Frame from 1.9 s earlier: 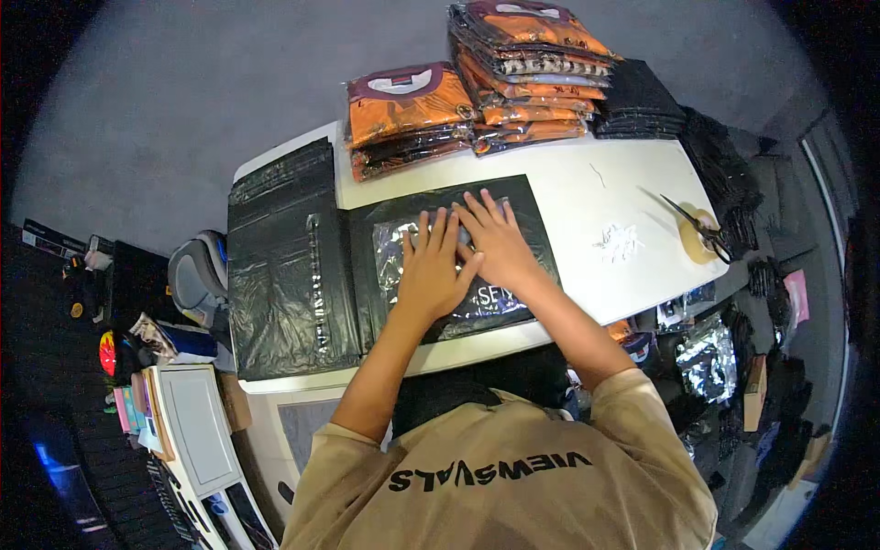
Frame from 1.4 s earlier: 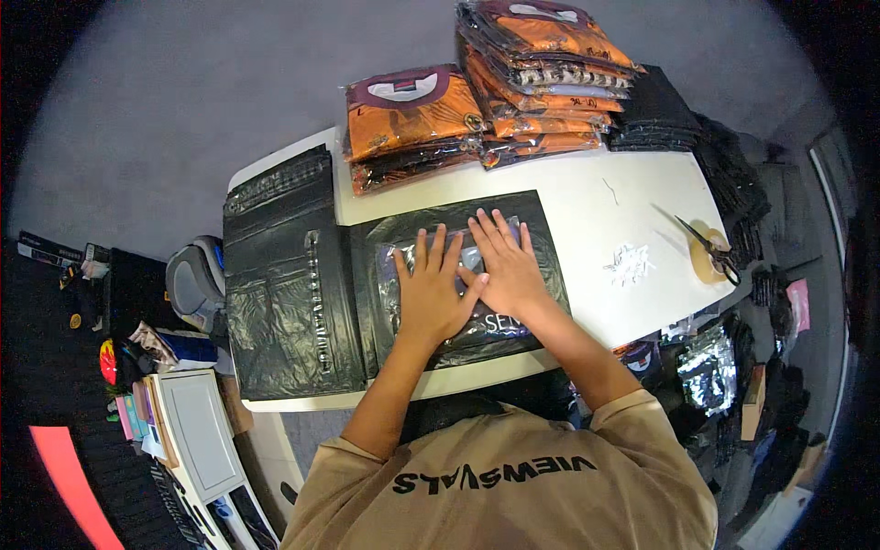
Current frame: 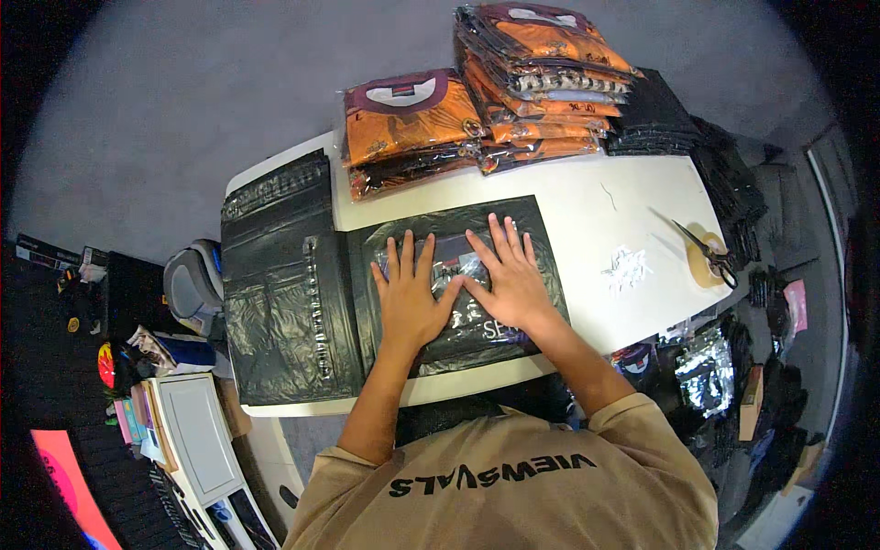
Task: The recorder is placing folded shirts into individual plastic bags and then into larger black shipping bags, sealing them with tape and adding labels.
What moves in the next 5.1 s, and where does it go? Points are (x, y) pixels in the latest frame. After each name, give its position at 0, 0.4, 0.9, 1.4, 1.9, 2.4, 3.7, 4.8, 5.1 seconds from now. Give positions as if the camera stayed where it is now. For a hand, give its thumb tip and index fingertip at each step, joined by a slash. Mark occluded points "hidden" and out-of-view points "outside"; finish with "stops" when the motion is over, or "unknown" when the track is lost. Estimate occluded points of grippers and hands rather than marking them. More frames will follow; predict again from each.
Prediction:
black shirt in clear plastic bag: (457, 291) (457, 291) (457, 291) (445, 294) (431, 306) (272, 288) (287, 312) (298, 313) (308, 307)
black plastic shipping bag: (457, 287) (457, 287) (457, 287) (457, 287) (457, 287) (457, 287) (436, 288) stops
left hand: (459, 280)/(428, 238) (423, 297)/(392, 258) (427, 313)/(400, 276) (440, 266)/(425, 246) (419, 287)/(425, 263) (231, 301)/(225, 279) (250, 315)/(254, 299) (261, 310)/(266, 298) (270, 304)/(273, 293)
right hand: (467, 278)/(472, 231) (497, 274)/(513, 228) unknown

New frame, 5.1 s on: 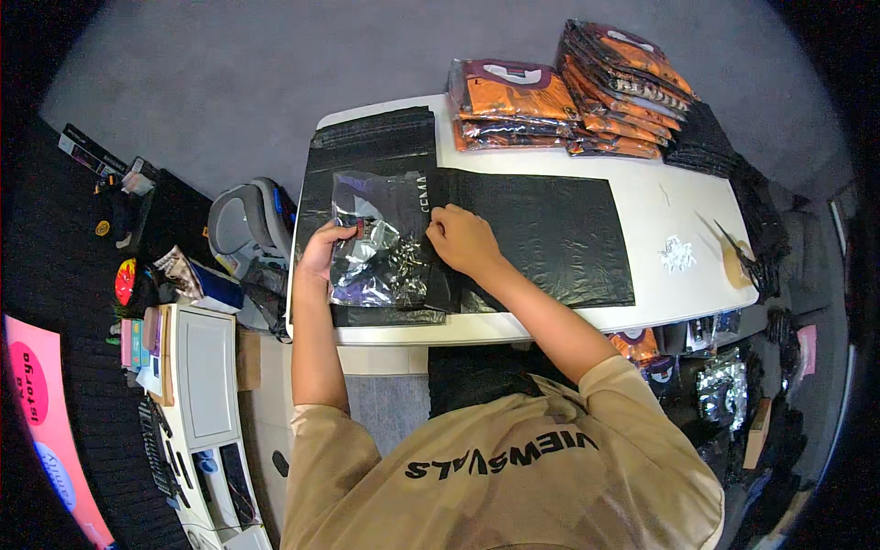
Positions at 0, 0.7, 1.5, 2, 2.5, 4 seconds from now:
black shirt in clear plastic bag: (389, 239) (406, 237) (413, 244) (416, 242) (419, 233) (416, 241)
left hand: (352, 226)/(357, 218) (371, 222)/(376, 213) (392, 229)/(398, 221) (393, 232)/(402, 211) (400, 226)/(408, 200) (455, 292)/(467, 299)
right hand: (432, 226)/(440, 230) (430, 224)/(438, 228) (428, 222)/(438, 224) (437, 179)/(444, 180) (427, 169)/(427, 171) (421, 173)/(428, 172)

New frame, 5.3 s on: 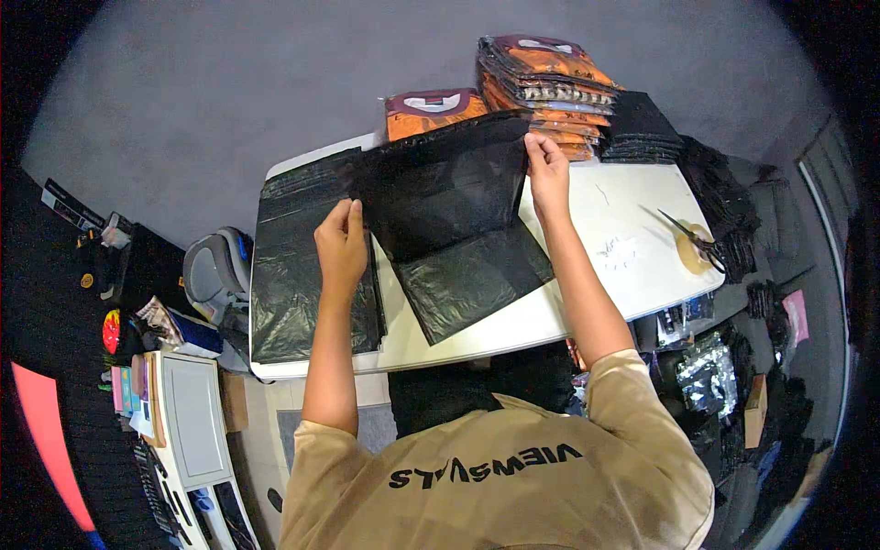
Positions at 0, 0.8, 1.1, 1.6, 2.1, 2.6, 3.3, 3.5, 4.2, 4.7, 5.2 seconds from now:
black plastic shipping bag: (450, 227) (456, 206) (451, 184) (451, 185) (448, 166) (465, 221) (454, 258) (460, 256) (461, 238) (458, 249) (462, 254)
left hand: (356, 201)/(356, 220) (362, 190)/(363, 198) (350, 165)/(350, 169) (368, 189)/(372, 201) (349, 154)/(357, 165) (330, 193)/(339, 199) (390, 211)/(387, 215) (394, 198)/(392, 206) (395, 178)/(393, 174) (389, 186)/(374, 178) (444, 267)/(426, 232)
right hand: (527, 137)/(519, 140) (525, 156)/(519, 159) (538, 133)/(528, 138) (528, 159)/(522, 161) (545, 127)/(536, 128) (573, 155)/(565, 158) (496, 191)/(508, 179) (499, 185)/(516, 175) (509, 165)/(527, 143) (499, 182)/(516, 160) (502, 254)/(510, 222)

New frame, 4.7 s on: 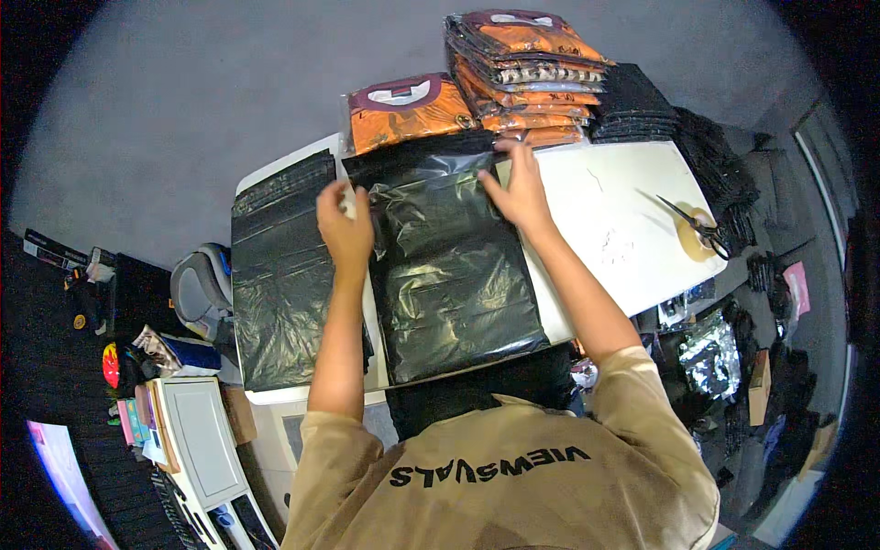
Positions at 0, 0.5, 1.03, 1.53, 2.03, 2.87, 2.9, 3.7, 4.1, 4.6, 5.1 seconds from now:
left hand: (363, 188)/(346, 181) (431, 273)/(408, 235) (470, 326)/(450, 279) (475, 299)/(447, 258) (450, 269)/(418, 241) (434, 224)/(412, 197) (437, 223)/(415, 196) (436, 219)/(419, 190) (459, 258)/(449, 221) (473, 300)/(456, 252) (479, 297)/(454, 246)
right hand: (484, 172)/(502, 147) (492, 253)/(499, 217) (497, 321)/(506, 277) (463, 294)/(465, 251) (464, 266)/(475, 229) (441, 224)/(448, 189) (441, 224)/(448, 189) (444, 222)/(451, 186) (454, 257)/(459, 217) (462, 288)/(467, 242) (458, 289)/(462, 244)

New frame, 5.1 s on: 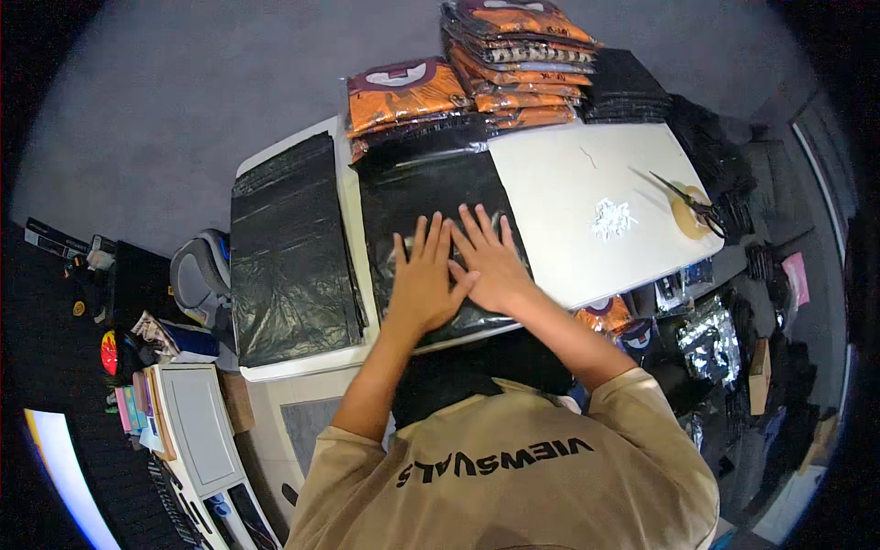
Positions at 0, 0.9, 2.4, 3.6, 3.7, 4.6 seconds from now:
black plastic shipping bag: (440, 231) (440, 231) (440, 231) (440, 231) (440, 231) (447, 248)
left hand: (471, 271)/(446, 222) (418, 270)/(397, 231) (424, 200)/(403, 176) (399, 195)/(386, 176) (417, 210)/(403, 186) (419, 299)/(412, 257)
right hand: (450, 264)/(455, 221) (481, 260)/(494, 217) (451, 202)/(464, 170) (471, 185)/(485, 158) (462, 199)/(472, 165) (502, 288)/(510, 238)

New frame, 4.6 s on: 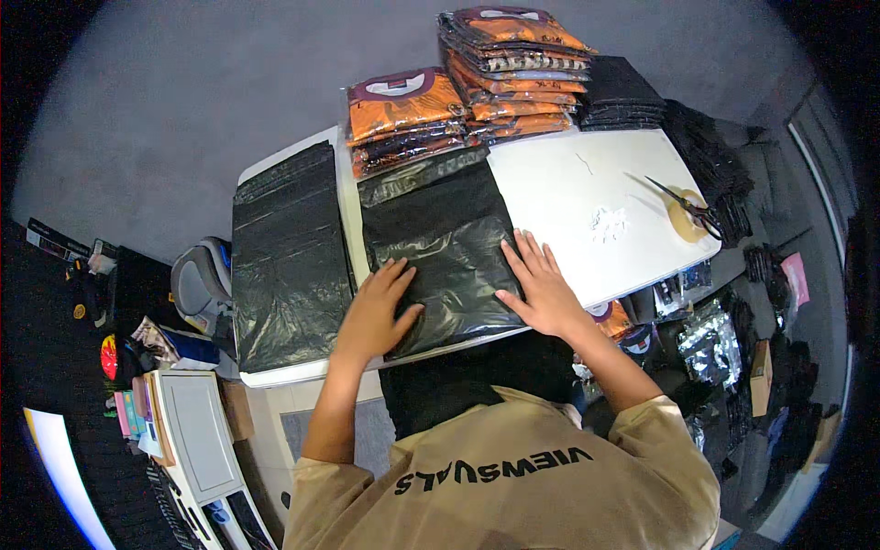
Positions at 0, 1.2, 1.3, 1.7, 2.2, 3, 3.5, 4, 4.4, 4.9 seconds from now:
black plastic shipping bag: (444, 253) (443, 267) stops
left hand: (417, 305)/(410, 263) (354, 205)/(350, 191) (354, 206)/(350, 191) (354, 214)/(353, 199) (358, 224)/(358, 208) stops
right hand: (500, 293)/(506, 244) (496, 185)/(489, 162) (497, 187)/(489, 162) (493, 196)/(493, 155) (500, 198)/(491, 158) (506, 202)/(491, 162) (504, 202)/(490, 162) (496, 209)/(487, 192) (506, 209)/(498, 198) (493, 187)/(492, 169)

